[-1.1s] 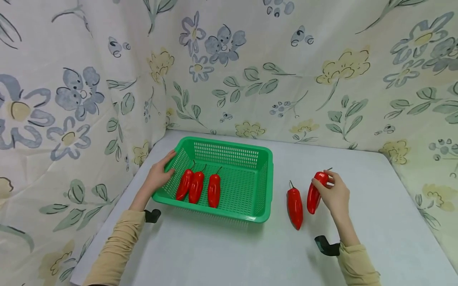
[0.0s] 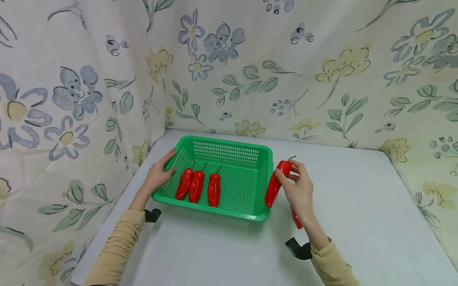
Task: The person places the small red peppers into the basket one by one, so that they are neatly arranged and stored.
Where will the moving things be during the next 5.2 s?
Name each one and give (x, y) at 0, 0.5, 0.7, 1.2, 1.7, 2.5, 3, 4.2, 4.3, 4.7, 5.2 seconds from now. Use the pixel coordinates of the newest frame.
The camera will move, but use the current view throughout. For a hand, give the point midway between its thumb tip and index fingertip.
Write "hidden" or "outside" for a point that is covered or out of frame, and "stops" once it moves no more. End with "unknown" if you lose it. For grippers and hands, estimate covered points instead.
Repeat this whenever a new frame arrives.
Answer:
small red pepper: (276, 183) (250, 184) (240, 185) (228, 188) (225, 191) stops
right hand: (284, 167) (256, 168) (245, 168) (228, 174) (225, 179) (225, 184) (239, 176) (304, 175) (305, 178) (302, 186) (296, 192)

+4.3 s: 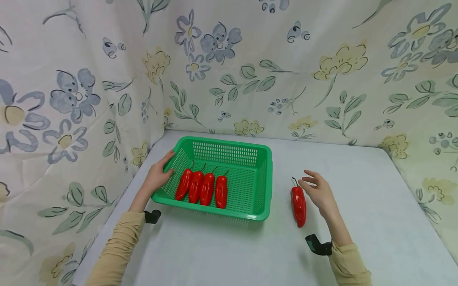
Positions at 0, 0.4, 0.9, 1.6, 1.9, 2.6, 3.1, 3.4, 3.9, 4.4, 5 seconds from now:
small red pepper: (298, 206) (298, 206) (298, 206) (299, 206) (302, 199) (294, 183) (256, 182) (241, 185) (233, 191) stops
right hand: (304, 176) (301, 185) (295, 191) (298, 191) (303, 183) (299, 164) (260, 164) (244, 168) (233, 176) (232, 183) (237, 182)

